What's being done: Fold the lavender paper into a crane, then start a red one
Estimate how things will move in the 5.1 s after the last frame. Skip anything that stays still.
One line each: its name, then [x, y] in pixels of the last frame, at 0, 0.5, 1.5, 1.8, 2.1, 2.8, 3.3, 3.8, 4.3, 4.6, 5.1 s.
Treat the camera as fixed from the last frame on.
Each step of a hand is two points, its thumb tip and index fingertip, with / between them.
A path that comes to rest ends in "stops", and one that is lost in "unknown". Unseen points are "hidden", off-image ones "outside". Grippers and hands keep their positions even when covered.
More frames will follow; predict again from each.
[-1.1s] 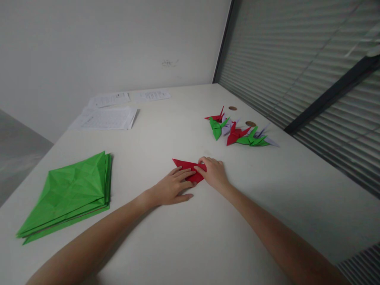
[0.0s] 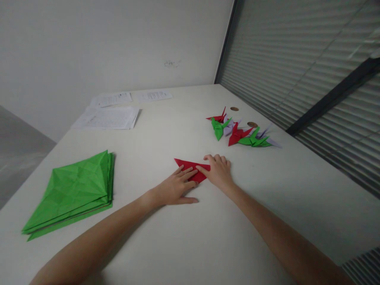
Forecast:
partly folded red origami paper: [195, 170] [197, 171] [196, 170] [196, 171] [197, 171] [196, 173] [196, 172] [192, 165] [174, 165] [171, 166] [175, 175]
left hand: [197, 203]/[198, 186] [196, 202]/[197, 185] [196, 202]/[197, 185] [196, 202]/[198, 185] [196, 202]/[198, 185] [194, 187]/[196, 171] [193, 185]/[192, 165] [187, 177]/[184, 156] [168, 153]/[178, 156] [168, 155]/[180, 159] [170, 155]/[182, 159]
right hand: [199, 164]/[205, 160] [214, 160]/[222, 154] [218, 187]/[212, 171] [216, 183]/[212, 170] [210, 192]/[206, 176] [203, 181]/[199, 178] [205, 170]/[203, 163] [198, 165]/[199, 164] [184, 178]/[182, 177] [185, 180]/[181, 180] [183, 183]/[180, 178]

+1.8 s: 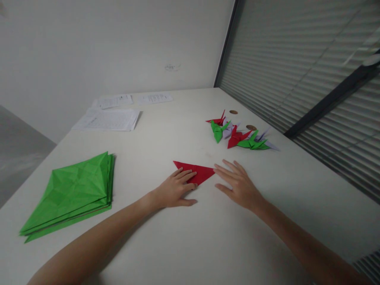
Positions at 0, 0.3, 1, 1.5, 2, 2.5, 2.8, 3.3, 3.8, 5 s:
partly folded red origami paper: [195, 173] [196, 173] [196, 175] [196, 174] [191, 167] [173, 167] [171, 168] [175, 177] [176, 177] [178, 178]
left hand: [195, 204]/[197, 187] [195, 204]/[197, 187] [193, 189]/[195, 173] [192, 187]/[191, 167] [187, 179]/[184, 158] [168, 155]/[178, 158] [167, 157]/[180, 161] [170, 157]/[181, 161] [170, 155]/[180, 159] [173, 159]/[180, 162]
right hand: [215, 186]/[211, 172] [210, 194]/[206, 178] [203, 184]/[199, 180] [204, 172]/[202, 165] [198, 167]/[199, 166] [183, 180]/[182, 179] [184, 182]/[180, 182] [183, 185]/[179, 180] [180, 186]/[178, 180] [185, 181]/[181, 182]

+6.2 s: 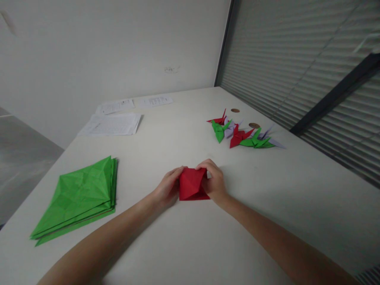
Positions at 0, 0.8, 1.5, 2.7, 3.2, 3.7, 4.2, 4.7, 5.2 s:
partly folded red origami paper: [192, 184] [188, 179] [191, 179] [187, 171] [188, 171] [189, 164] [191, 161] [190, 160] [187, 160]
left hand: [186, 167]/[190, 170] [180, 163]/[186, 167] [187, 169]/[189, 177] [184, 176]/[189, 174] [185, 179]/[185, 163] [188, 182]/[191, 170] stops
right hand: [198, 172]/[196, 173] [198, 163]/[198, 168] [196, 163]/[199, 169] [191, 179]/[183, 179] [193, 177]/[189, 164] [193, 175]/[194, 162] [191, 180]/[189, 169] [195, 171]/[195, 165] [200, 167]/[198, 164]

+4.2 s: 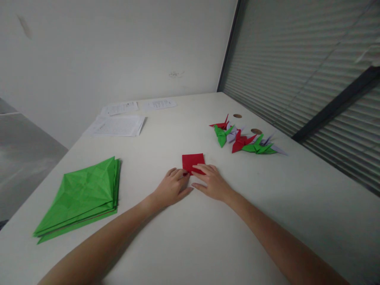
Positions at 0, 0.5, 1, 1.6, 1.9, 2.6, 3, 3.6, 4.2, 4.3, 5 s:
partly folded red origami paper: [194, 164] [192, 163] [190, 163] [189, 163] [190, 163] [190, 171] [191, 176] [180, 173] [191, 179] [193, 180] [191, 170]
left hand: [192, 188]/[193, 177] [189, 187]/[192, 176] [189, 188]/[191, 175] [189, 186]/[190, 173] [188, 186]/[191, 178] [184, 178]/[189, 169] [186, 181]/[188, 176] [190, 185]/[185, 171] [187, 169]/[192, 173] [185, 169]/[190, 170] [192, 188]/[192, 176]
right hand: [193, 184]/[191, 172] [198, 175]/[197, 168] [202, 171]/[201, 167] [198, 173]/[194, 172] [197, 176]/[197, 166] [200, 174]/[197, 170] [201, 173]/[198, 168] [196, 188]/[188, 174] [200, 172]/[198, 170] [200, 170]/[199, 171] [206, 176]/[195, 177]

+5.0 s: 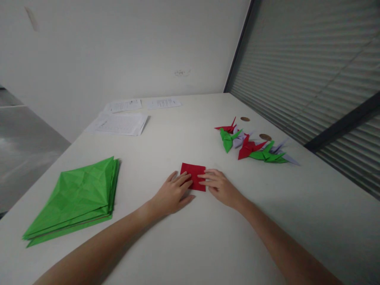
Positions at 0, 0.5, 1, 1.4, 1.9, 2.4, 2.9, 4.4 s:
partly folded red origami paper: [193, 177] [191, 178] [191, 179] [196, 178] [200, 179] [201, 184] stops
left hand: [193, 196]/[194, 183] [191, 190]/[189, 191] [190, 191]/[189, 192] [192, 197]/[198, 192] [193, 201]/[197, 198] [200, 218]/[206, 205] [195, 213]/[201, 208] [193, 212]/[201, 213]
right hand: [210, 183]/[197, 184] [206, 189]/[195, 187] [203, 190]/[195, 188] [207, 177]/[202, 179] [208, 176]/[208, 180] stops

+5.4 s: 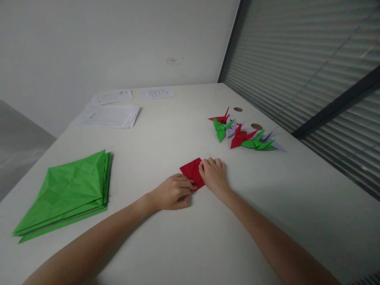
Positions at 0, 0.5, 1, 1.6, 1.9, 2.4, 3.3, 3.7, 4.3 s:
left hand: [189, 197]/[196, 197] [187, 196]/[193, 198] [186, 195]/[199, 191] [186, 197]/[197, 196] [188, 198]/[196, 197] [186, 198]/[200, 191] [191, 202]/[202, 189] stops

